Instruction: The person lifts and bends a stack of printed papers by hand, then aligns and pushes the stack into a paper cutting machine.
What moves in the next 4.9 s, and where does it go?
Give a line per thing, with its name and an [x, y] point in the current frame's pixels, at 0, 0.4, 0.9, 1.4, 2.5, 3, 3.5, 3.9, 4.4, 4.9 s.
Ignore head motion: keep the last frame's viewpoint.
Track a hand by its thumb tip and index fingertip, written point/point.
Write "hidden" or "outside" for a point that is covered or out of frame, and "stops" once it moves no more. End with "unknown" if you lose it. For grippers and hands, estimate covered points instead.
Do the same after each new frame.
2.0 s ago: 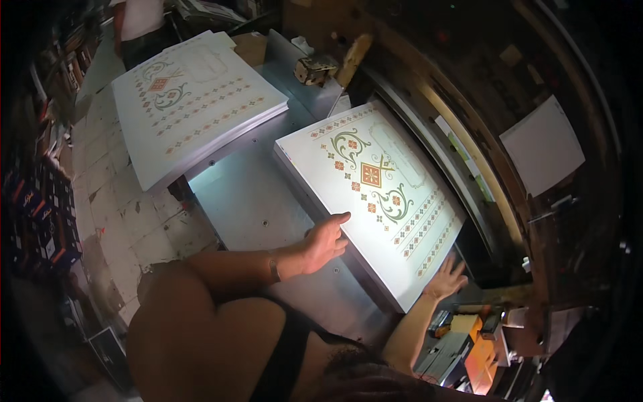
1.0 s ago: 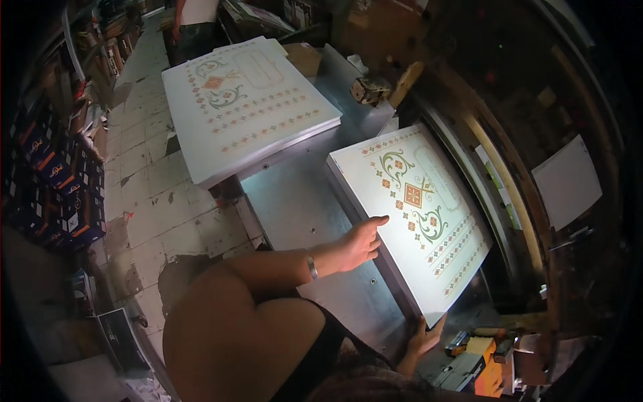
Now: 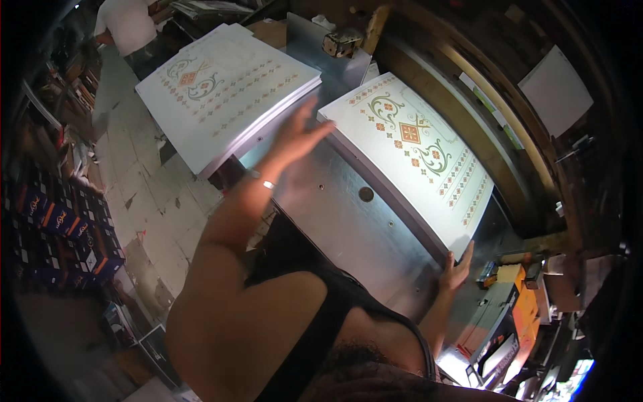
thin stack of printed sheets with white backs: [223, 88] [225, 86] [227, 85] [222, 83] [230, 99] [223, 86] [225, 76] [226, 76] [231, 74] [210, 72]
left hand: [331, 124]/[316, 100] [217, 167]/[207, 149] [200, 149]/[191, 140] [195, 141]/[181, 125] [215, 175]/[182, 165] [206, 159]/[183, 134] [189, 128]/[187, 126] [188, 131]/[188, 127] [176, 94]/[179, 98] [117, 57]/[118, 60]
right hand: [451, 248]/[472, 241] [458, 253]/[476, 244] [462, 252]/[476, 241] [464, 254]/[481, 242] [468, 256]/[484, 241] [462, 258]/[485, 246] [461, 259]/[483, 246] [460, 260]/[484, 247] [459, 257]/[484, 247] [466, 258]/[486, 249]

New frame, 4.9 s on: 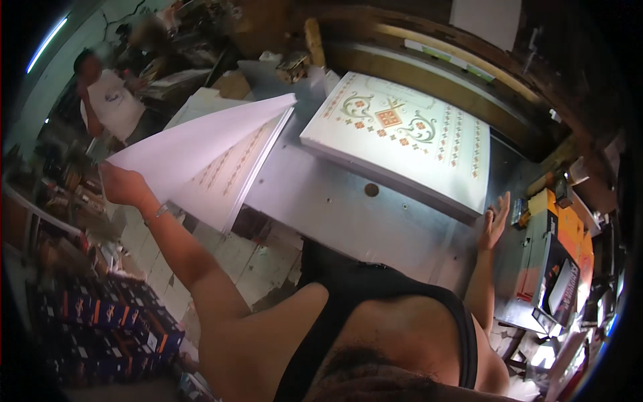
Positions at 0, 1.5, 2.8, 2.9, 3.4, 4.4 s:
thin stack of printed sheets with white backs: [196, 141] [346, 126] [349, 122] [359, 117] [394, 141] [441, 148]
left hand: [111, 157]/[113, 159] [556, 272]/[567, 220] [223, 143]/[205, 128] [229, 135]/[223, 119] [237, 132]/[228, 112] [168, 136]/[193, 101]
right hand: [490, 210]/[507, 193] [529, 214]/[552, 206] [545, 150]/[562, 126] [548, 140]/[564, 117] [581, 224]/[594, 202] [556, 225]/[567, 205]

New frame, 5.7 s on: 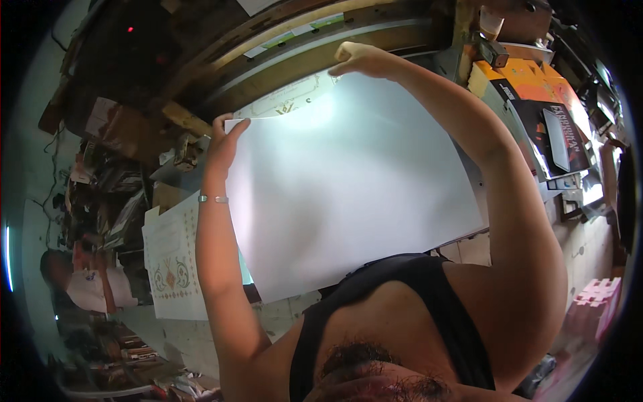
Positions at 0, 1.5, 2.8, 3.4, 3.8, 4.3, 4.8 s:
thin stack of printed sheets with white backs: [347, 186] [344, 191] [340, 199] [342, 202] [336, 196] [343, 191] [334, 183]
left hand: [246, 118]/[233, 113] [206, 166]/[226, 171] [224, 253]/[234, 236] [272, 266]/[245, 245] [249, 260]/[227, 247] [210, 173]/[233, 168] [252, 164]/[242, 158]
right hand: [331, 71]/[342, 59] [403, 66]/[408, 77] [481, 149]/[450, 141] [423, 196]/[464, 154] [436, 188]/[459, 141] [439, 70]/[412, 92] [371, 119]/[379, 79]

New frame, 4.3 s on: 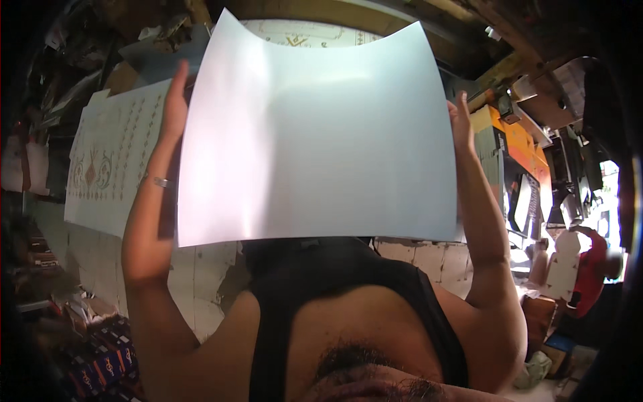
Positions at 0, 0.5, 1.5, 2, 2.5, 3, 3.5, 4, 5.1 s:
thin stack of printed sheets with white backs: [316, 143] [318, 129] [335, 134] [323, 136] [374, 63] [414, 63] [424, 83] [481, 40] [433, 42]
left hand: [188, 61]/[212, 69] [243, 68]/[229, 61] [243, 80]/[223, 71] [232, 67]/[218, 69] [93, 49]/[87, 58] [105, 107]/[112, 78] [118, 96]/[130, 65] unknown
right hand: [461, 91]/[423, 93] [388, 90]/[410, 64] [386, 81]/[404, 77] [398, 72]/[396, 72] [502, 47]/[504, 52] [519, 142]/[522, 109] [524, 170]/[503, 150] [596, 127]/[569, 106] [583, 136]/[555, 119]

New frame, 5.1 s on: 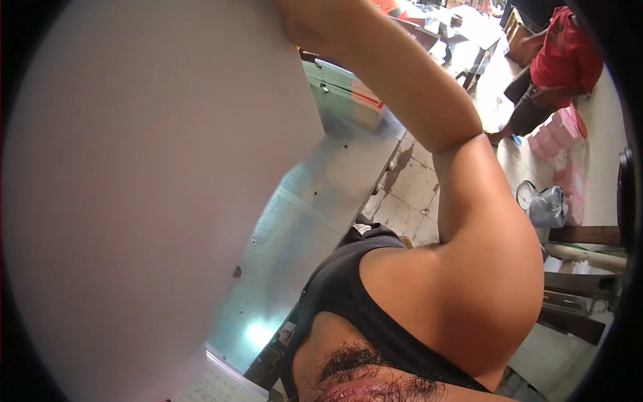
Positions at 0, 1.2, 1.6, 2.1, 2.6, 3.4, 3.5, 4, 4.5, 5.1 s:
thin stack of printed sheets with white backs: [151, 186] [179, 200] [174, 174] [178, 181] [186, 221] [172, 246] [154, 250] [170, 267] [165, 276] [177, 288]
left hand: outside [176, 366]/[164, 358] [173, 356]/[163, 348] [182, 372]/[176, 366] [184, 362]/[172, 357] [171, 352]/[159, 346] [160, 362]/[151, 352] [172, 374]/[158, 363] [118, 388]/[106, 374] [105, 369]/[96, 358]
right hand: outside/[246, 24] [266, 156]/[254, 126] [267, 139]/[257, 108] [279, 146]/[290, 94] [313, 123]/[306, 82] [306, 61]/[292, 48] [296, 36]/[279, 31] [301, 93]/[288, 77] [315, 71]/[302, 52] [273, 21]/[263, 2]

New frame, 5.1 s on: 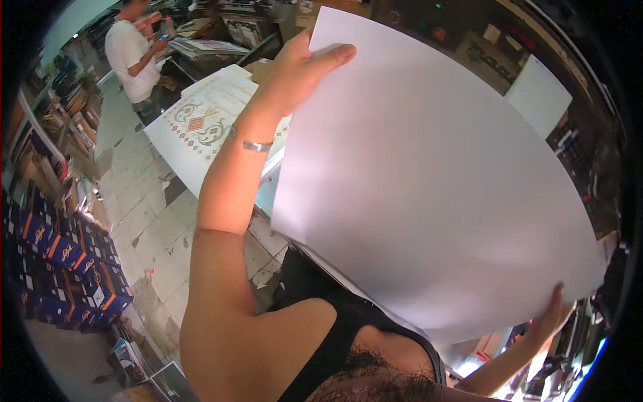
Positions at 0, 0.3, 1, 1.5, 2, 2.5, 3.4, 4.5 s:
thin stack of printed sheets with white backs: [422, 186] [402, 226] [402, 239] [402, 238] [413, 225] [480, 215] [453, 177] [494, 206]
left hand: [353, 47]/[350, 35] [370, 104]/[362, 85] [369, 149]/[394, 134] [371, 141]/[387, 125] [387, 102]/[372, 93] [282, 12]/[281, 12] [317, 99]/[313, 87] [313, 9]/outside
right hand: [558, 282]/[568, 270] [503, 222]/[511, 216] [481, 227]/[494, 212] [476, 218]/[485, 222] [510, 211]/[514, 216] [573, 286]/[581, 282] [518, 279]/[529, 273] [573, 253]/[587, 240]

